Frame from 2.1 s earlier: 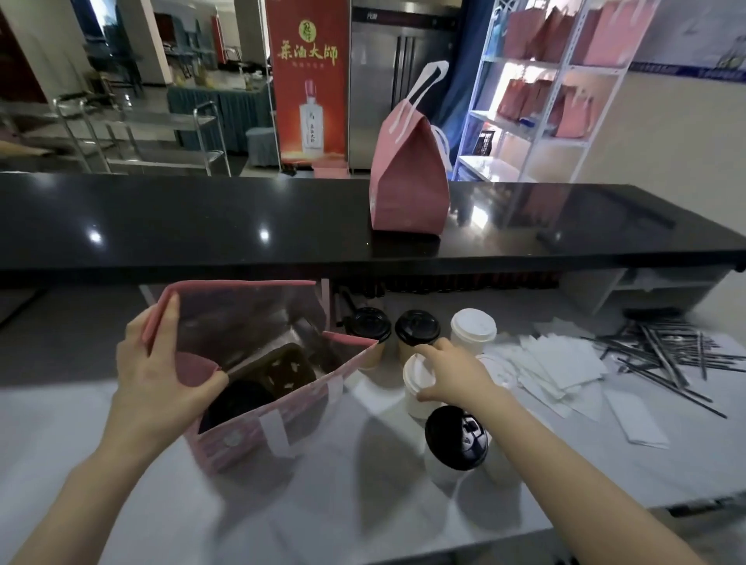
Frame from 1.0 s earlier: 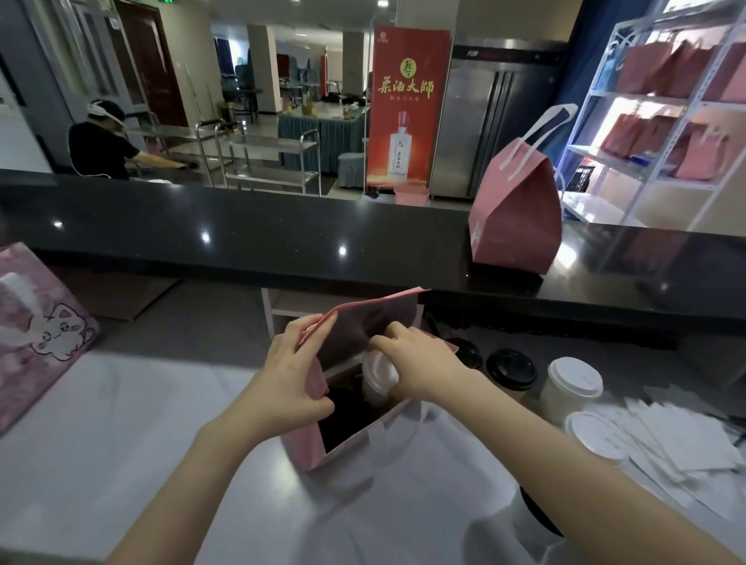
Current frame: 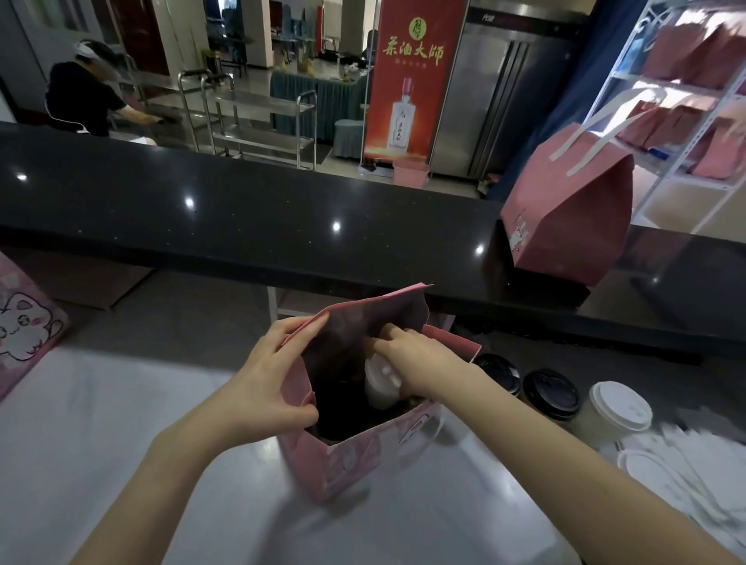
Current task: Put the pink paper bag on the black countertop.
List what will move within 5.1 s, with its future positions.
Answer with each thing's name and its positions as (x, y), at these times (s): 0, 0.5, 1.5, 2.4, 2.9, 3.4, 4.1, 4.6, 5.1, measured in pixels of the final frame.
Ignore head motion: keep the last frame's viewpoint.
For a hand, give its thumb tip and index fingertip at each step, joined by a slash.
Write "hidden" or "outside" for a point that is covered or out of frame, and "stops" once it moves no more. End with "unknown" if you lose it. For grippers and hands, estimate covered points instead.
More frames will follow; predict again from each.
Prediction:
white tissue: (713, 464) (713, 464) (713, 464) (713, 464) (733, 461) (745, 466) outside (661, 397) (423, 331)
left hand: (315, 409)/(328, 317) (312, 401)/(323, 317) (313, 373)/(309, 362) outside (737, 511)/(721, 467) outside outside (679, 368)/(686, 366) (343, 381)/(344, 374)
right hand: (400, 380)/(366, 342) (374, 383)/(360, 358) (407, 393)/(396, 384) outside outside/(738, 479) outside outside (700, 379)/(699, 374) (454, 311)/(450, 305)

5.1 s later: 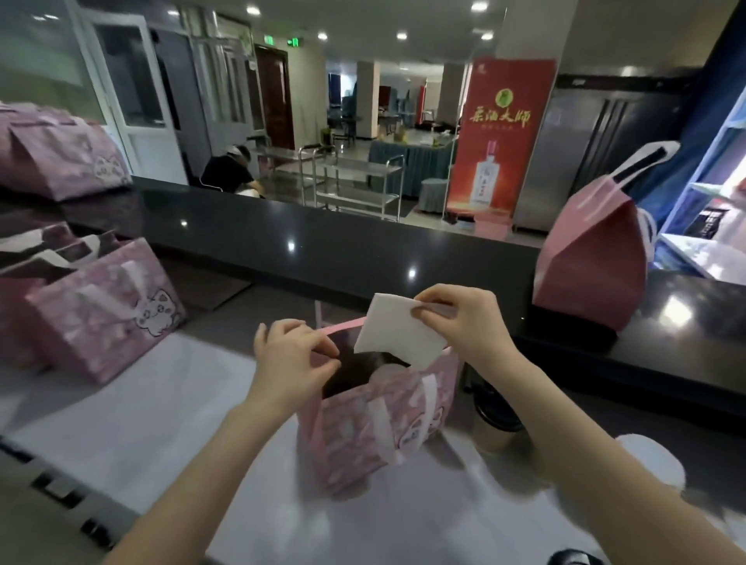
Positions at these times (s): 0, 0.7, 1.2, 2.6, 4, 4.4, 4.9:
pink paper bag with cat print: (379, 414) (380, 410) (378, 409) hidden (432, 408) (387, 403) (361, 398)
white tissue: (399, 330) (358, 379) (360, 387) hidden hidden (363, 378) (363, 378)
black wrapped straws: hidden hidden hidden outside (620, 416) (416, 335) (344, 359)
left hand: (335, 362)/(336, 356) (321, 393)/(330, 322) (324, 368)/(325, 318) outside (571, 412)/(582, 404) (339, 364)/(342, 348) (309, 373)/(309, 331)
right hand: (415, 312)/(412, 306) (368, 369)/(361, 366) (363, 372)/(367, 372) outside (619, 428)/(613, 417) (435, 344)/(429, 336) (381, 355)/(369, 353)

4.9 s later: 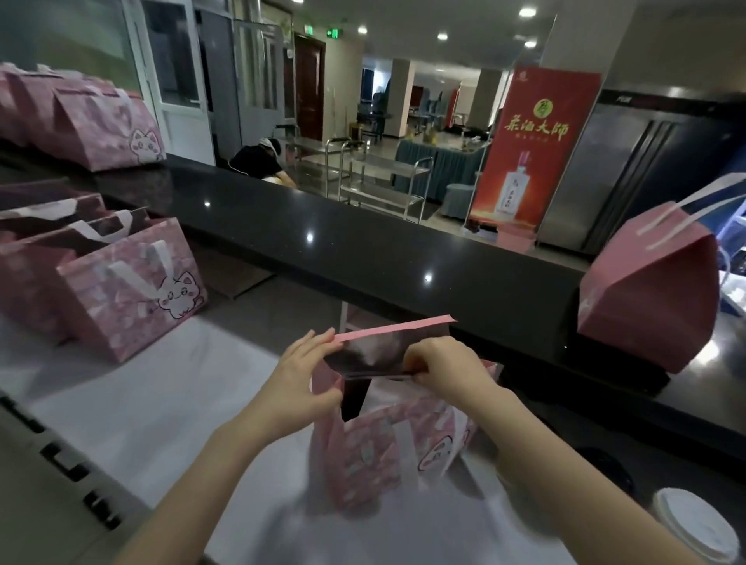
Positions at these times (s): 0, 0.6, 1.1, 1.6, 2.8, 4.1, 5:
pink paper bag with cat print: (396, 419) (420, 420) (401, 410) (377, 400) (383, 410) (383, 411) (338, 408)
black wrapped straws: (382, 375) (392, 398) hidden hidden hidden hidden hidden
left hand: (342, 385)/(345, 339) (397, 421)/(370, 328) (354, 378)/(358, 323) (346, 352)/(346, 343) (377, 358)/(380, 349) (336, 355)/(337, 351) (297, 476)/(281, 413)
right hand: (417, 372)/(404, 369) (437, 382)/(428, 327) (444, 373)/(418, 312) (437, 368)/(440, 357) (418, 370)/(414, 362) (467, 378)/(463, 375) (326, 501)/(365, 427)

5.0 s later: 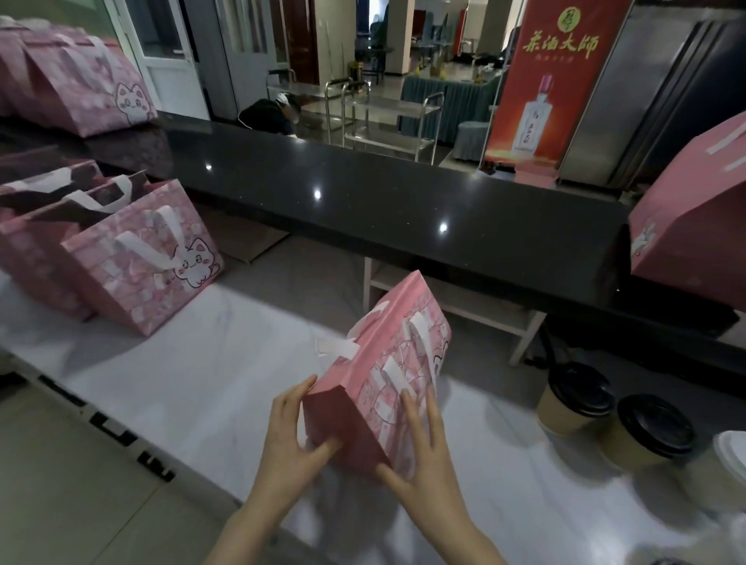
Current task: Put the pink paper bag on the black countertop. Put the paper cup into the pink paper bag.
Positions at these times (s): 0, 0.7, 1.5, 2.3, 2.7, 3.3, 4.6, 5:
pink paper bag with cat print: (379, 373) (350, 333) (554, 230) (583, 201) (580, 192) stops
pink paper bag with cat print: (146, 254) (146, 254) (146, 254) (146, 254) (146, 254) (146, 254) (154, 273) (341, 361)
left hand: (340, 441)/(317, 379) (343, 441)/(304, 365) (542, 284)/(549, 200) (560, 240)/(548, 170) (455, 270)/(450, 243) (144, 274)/(132, 255) (170, 278)/(155, 236) (352, 357)/(317, 282)
right hand: (372, 462)/(407, 389) (378, 429)/(396, 356) (596, 298)/(635, 220) (606, 239)/(647, 190) (516, 269)/(524, 238) (197, 284)/(205, 250) (190, 302)/(196, 291) (370, 401)/(378, 382)

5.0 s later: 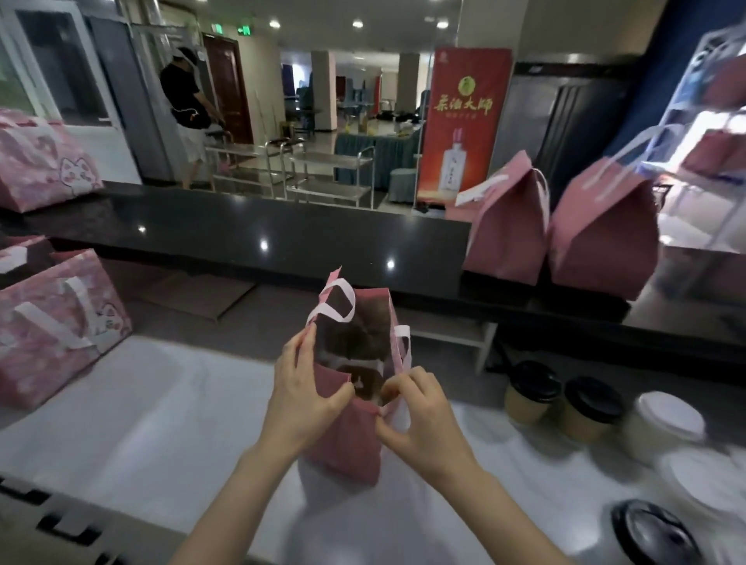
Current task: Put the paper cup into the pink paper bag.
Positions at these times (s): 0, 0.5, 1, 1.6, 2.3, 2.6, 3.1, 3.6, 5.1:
pink paper bag with cat print: (353, 382) (408, 400) (398, 398) (404, 392) (411, 393) (413, 398) (401, 392) (397, 385) (426, 437)
brown paper cup with black lid: (530, 394) (530, 394) (530, 394) (516, 395) (503, 354) (435, 394) (380, 395) (350, 410) (363, 420)
white paper cup with black lid: (647, 536) (647, 536) (647, 536) (647, 536) (647, 536) hidden hidden hidden (634, 549)
left hand: (353, 382)/(314, 322) (422, 397)/(382, 324) (389, 385)/(354, 336) (409, 405)/(377, 357) (410, 423)/(394, 327) (390, 414)/(392, 325) (354, 411)/(360, 321) (337, 402)/(341, 314) (394, 456)/(399, 375)
right hand: (377, 416)/(382, 399) (447, 441)/(451, 396) (528, 399)/(525, 361) (529, 406)/(512, 362) (542, 388)/(522, 309) (463, 418)/(437, 359) (391, 410)/(373, 367) (372, 415)/(341, 383) outside/(624, 512)

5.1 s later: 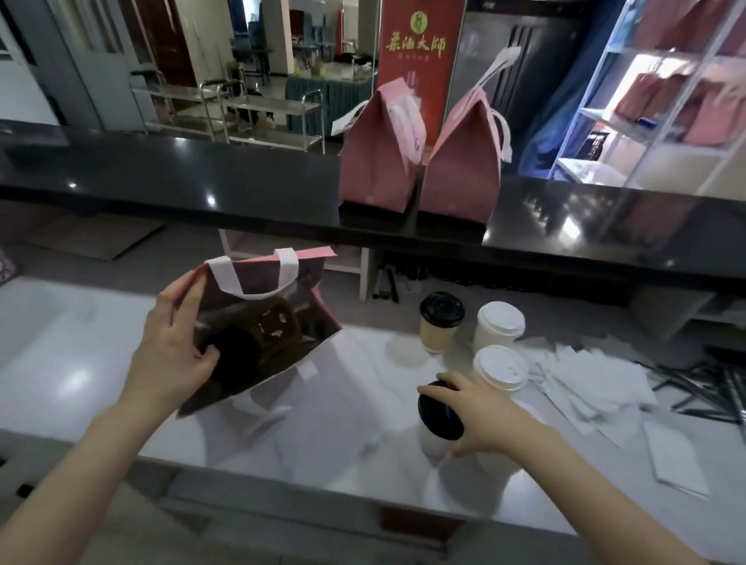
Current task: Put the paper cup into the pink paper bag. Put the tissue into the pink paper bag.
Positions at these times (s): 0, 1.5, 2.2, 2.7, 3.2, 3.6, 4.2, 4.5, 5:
pink paper bag with cat print: (259, 338) (225, 293) (215, 286) (216, 294) (251, 304) (238, 343) stops
white paper cup with black lid: (442, 418) (283, 318) (280, 319) (296, 311) (296, 311) hidden hidden hidden hidden
left hand: (213, 349)/(201, 275) (181, 307)/(176, 226) (179, 289)/(166, 222) (178, 268)/(170, 235) (207, 250)/(199, 232) (330, 253)/(326, 235) (594, 376)/(601, 362) (579, 398)/(590, 377) (590, 378)/(594, 374)
right hand: (448, 450)/(419, 385) (269, 313)/(249, 284) (253, 309)/(237, 283) (276, 293)/(275, 296) (315, 294)/(304, 280) (459, 309)/(454, 303) (630, 397)/(623, 371) (613, 414)/(599, 388) (634, 387)/(613, 378)

